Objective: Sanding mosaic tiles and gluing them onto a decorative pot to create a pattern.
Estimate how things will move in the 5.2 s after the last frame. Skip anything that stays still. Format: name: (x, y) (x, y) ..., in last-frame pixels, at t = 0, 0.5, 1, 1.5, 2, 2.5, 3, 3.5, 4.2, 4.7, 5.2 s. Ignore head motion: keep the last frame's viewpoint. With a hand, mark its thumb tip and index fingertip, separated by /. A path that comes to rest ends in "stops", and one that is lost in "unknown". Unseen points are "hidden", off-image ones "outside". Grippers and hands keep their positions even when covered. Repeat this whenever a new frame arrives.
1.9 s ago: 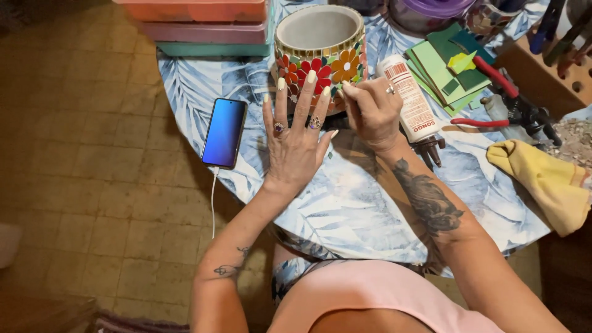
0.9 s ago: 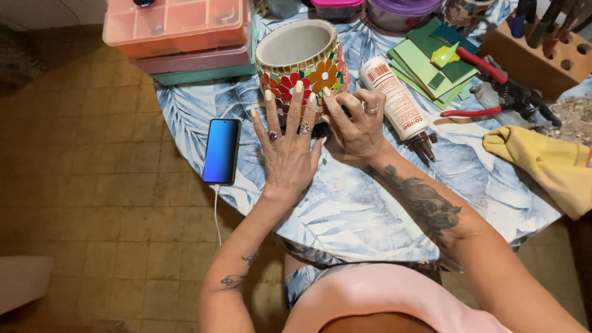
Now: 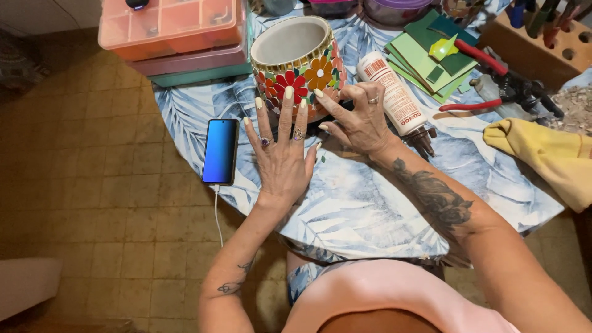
left hand: (314, 143)/(305, 101) (314, 145)/(305, 104) (327, 177)/(317, 138) (314, 158)/(295, 138) (306, 167)/(297, 150) (307, 165)/(298, 146) (307, 167)/(298, 148) (308, 167)/(300, 149) (309, 168)/(299, 150) (314, 165)/(310, 175) (314, 163)/(310, 174)
right hand: (320, 125)/(318, 94) (323, 122)/(319, 92) (331, 125)/(333, 90) (326, 118)/(329, 87) (320, 124)/(316, 96) (318, 126)/(312, 98) (320, 120)/(313, 97) (323, 117)/(315, 97) (320, 135)/(313, 131) (320, 138)/(336, 135) (331, 130)/(341, 130)

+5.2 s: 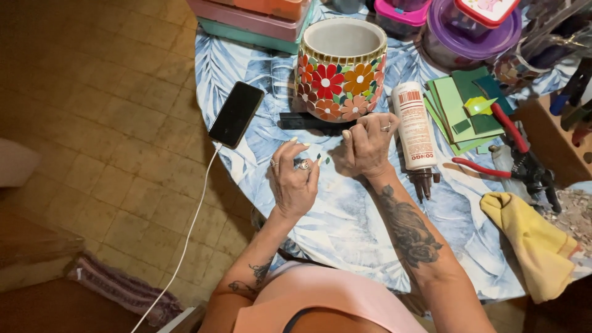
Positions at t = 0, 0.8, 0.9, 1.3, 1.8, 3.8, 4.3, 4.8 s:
flower mosaic pot: (340, 70) (340, 70) (340, 70) (340, 70) (334, 71) (336, 79) (333, 80) (328, 83)
left hand: (318, 158)/(310, 167) (287, 161)/(281, 158) (282, 162)/(273, 158) (262, 166)/(248, 162) (317, 165)/(318, 140) (284, 125)/(288, 108) (290, 126)/(292, 116) (280, 133)/(279, 113)
right hand: (346, 134)/(356, 139) (347, 125)/(351, 121) (345, 124)/(345, 121) (303, 172)/(297, 163) (330, 58)/(337, 44) (350, 91)/(337, 67) unknown

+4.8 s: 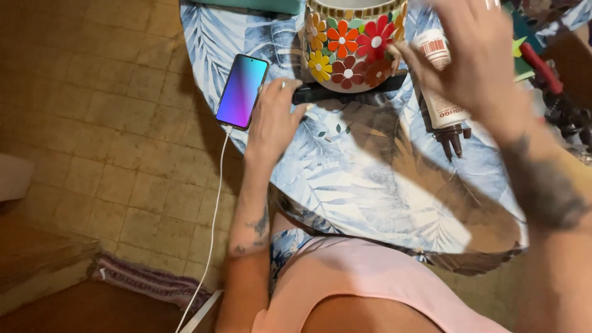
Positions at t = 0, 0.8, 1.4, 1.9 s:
small dark green leaf tile: (339, 128) (339, 128) (370, 164) (379, 166)
left hand: (305, 106)/(301, 85) (304, 126)/(300, 136) (373, 167)/(376, 163) (380, 166)/(369, 163)

